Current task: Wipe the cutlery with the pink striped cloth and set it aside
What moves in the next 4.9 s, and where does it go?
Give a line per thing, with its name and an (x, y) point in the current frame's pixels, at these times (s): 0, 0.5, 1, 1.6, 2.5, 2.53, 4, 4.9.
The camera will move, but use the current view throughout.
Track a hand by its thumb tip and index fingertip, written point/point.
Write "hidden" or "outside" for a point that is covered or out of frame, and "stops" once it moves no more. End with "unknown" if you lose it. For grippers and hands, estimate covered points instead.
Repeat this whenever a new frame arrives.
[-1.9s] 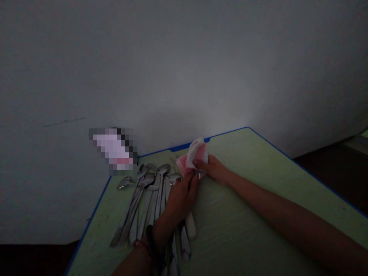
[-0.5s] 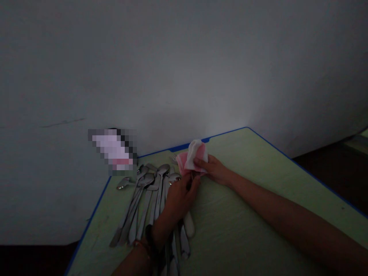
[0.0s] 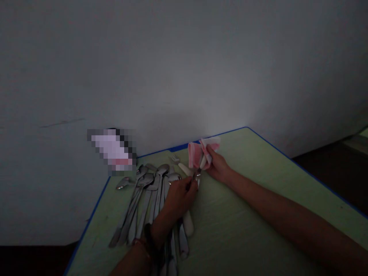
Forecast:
pink and white striped cloth: (201, 153) (201, 151) (202, 152) (197, 160) (196, 165) (196, 164) (194, 173) (192, 174)
fork with white handle: (200, 167) (197, 164) (197, 163) (185, 169) (178, 154) (178, 154) (189, 155) (190, 158)
left hand: (197, 180)/(195, 194) (191, 173)/(194, 186) (189, 173)/(191, 186) (185, 171)/(182, 164) (181, 155)/(182, 154) (180, 153)/(180, 151) (177, 143)/(181, 140) (188, 147)/(190, 147)
right hand: (205, 146)/(202, 150) (202, 151)/(201, 150) (207, 146)/(200, 147) (199, 152)/(195, 157) (198, 163)/(191, 161) (198, 163)/(191, 161) (194, 171)/(192, 167) (191, 174)/(188, 171)

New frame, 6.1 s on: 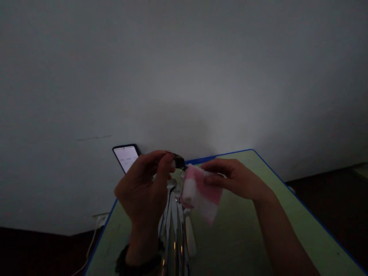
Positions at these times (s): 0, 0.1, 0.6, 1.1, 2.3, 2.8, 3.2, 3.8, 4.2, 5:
pink and white striped cloth: (201, 192) (202, 187) (209, 192) (215, 188) hidden hidden hidden (205, 153) (210, 167) (219, 167)
fork with white handle: (186, 167) (187, 167) (198, 168) (197, 165) (195, 169) (196, 165) (205, 164) (204, 172) (207, 178) (214, 188)
left hand: (170, 156)/(167, 153) (172, 156)/(169, 153) (181, 156)/(178, 154) (194, 160)/(195, 162) (203, 169)/(201, 175) (201, 172)/(204, 179) (204, 167)/(203, 181) (207, 174)/(207, 183) unknown
right hand: (205, 180)/(199, 171) (207, 179)/(201, 171) (212, 185)/(207, 170) (215, 175)/(211, 175) unknown

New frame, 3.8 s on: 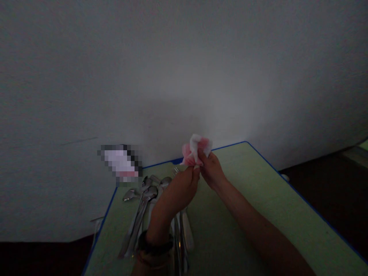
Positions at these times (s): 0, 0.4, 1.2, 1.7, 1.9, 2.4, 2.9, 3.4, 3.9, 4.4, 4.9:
pink and white striped cloth: (196, 150) (204, 162) (213, 161) (212, 161) (209, 160) (215, 161) (221, 164) (214, 165) (212, 167) (213, 166) (203, 171)
fork with white handle: (196, 168) (201, 174) (208, 183) (209, 183) (206, 181) (202, 179) (203, 179) (205, 180) (206, 180) (209, 184) (209, 187)
right hand: (200, 149)/(197, 152) (209, 162)/(205, 166) (216, 162)/(216, 160) (217, 161)/(216, 159) (221, 158)/(215, 159) (219, 160)/(216, 157) (218, 161)/(214, 163) (215, 159)/(208, 159) (216, 160)/(208, 162) (219, 160)/(210, 160) (207, 168)/(204, 167)

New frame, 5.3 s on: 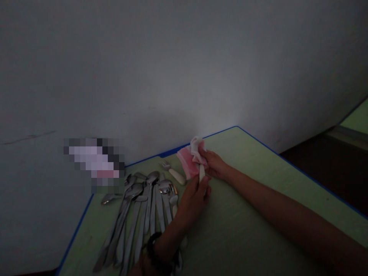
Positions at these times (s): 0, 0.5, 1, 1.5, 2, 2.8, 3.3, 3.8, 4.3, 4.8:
fork with white handle: (202, 172) (201, 176) (204, 178) (205, 182) (207, 178) (203, 176) (205, 174) (204, 174) (204, 169) (203, 174)
left hand: (207, 177)/(211, 182) (206, 177)/(211, 179) (207, 182)/(212, 182) (209, 181)/(215, 185) (213, 184)/(217, 187) (207, 180)/(212, 185) (209, 181)/(214, 187) (209, 181)/(213, 185) (208, 180)/(212, 182) (207, 178)/(211, 182)
right hand: (198, 149)/(195, 155) (195, 158)/(192, 160) (194, 158)/(193, 163) (198, 164)/(196, 161) (197, 151)/(192, 157) (195, 157)/(195, 157) (197, 151)/(197, 158) (195, 157)/(195, 157) (204, 148)/(201, 149) (196, 157)/(196, 157)

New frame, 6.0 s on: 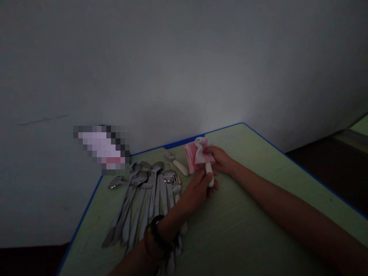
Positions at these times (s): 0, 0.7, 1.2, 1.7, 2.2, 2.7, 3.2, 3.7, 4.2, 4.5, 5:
pink and white striped cloth: (199, 154) (208, 149) (208, 149) (208, 150) (206, 150) stops
left hand: (212, 173)/(216, 181) (211, 172)/(215, 178) (213, 173)/(216, 178) (214, 173)/(215, 179) (214, 173)/(215, 181) (218, 178)/(218, 180) (218, 186)/(220, 175) (224, 184)/(223, 179) (221, 179)/(224, 190) (218, 177)/(222, 182) (222, 181)/(221, 184)
right hand: (203, 152)/(203, 150) (211, 138)/(207, 143) (211, 139)/(207, 143) (211, 139)/(207, 145) (210, 140)/(206, 145) (209, 141)/(206, 147) (209, 142)/(207, 147) (206, 144)/(206, 146) (207, 144)/(205, 145) (207, 144)/(204, 145) (207, 143)/(204, 148)

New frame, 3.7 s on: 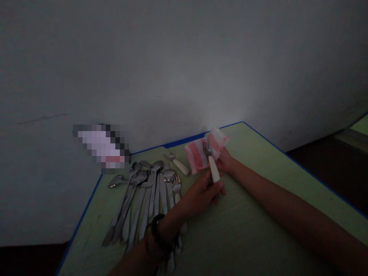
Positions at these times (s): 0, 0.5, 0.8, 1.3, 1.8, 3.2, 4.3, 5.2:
pink and white striped cloth: (205, 150) (205, 151) (205, 150) (204, 150) (204, 150) (204, 150) (204, 151) (197, 155)
fork with white handle: (212, 164) (212, 162) (212, 162) (212, 163) (211, 160) (211, 160) (212, 161) (208, 171)
left hand: (224, 184)/(223, 179) (221, 178)/(224, 189) (219, 176)/(222, 182) (222, 181)/(221, 183) (219, 175)/(222, 186) (219, 177)/(221, 186) (219, 177)/(221, 185) (215, 174)/(214, 185)
right hand: (206, 143)/(206, 145) (207, 143)/(205, 144) (207, 143)/(205, 145) (207, 142)/(204, 148) (205, 143)/(204, 145) (205, 143)/(205, 146) (205, 142)/(202, 145) (199, 147)/(199, 155)

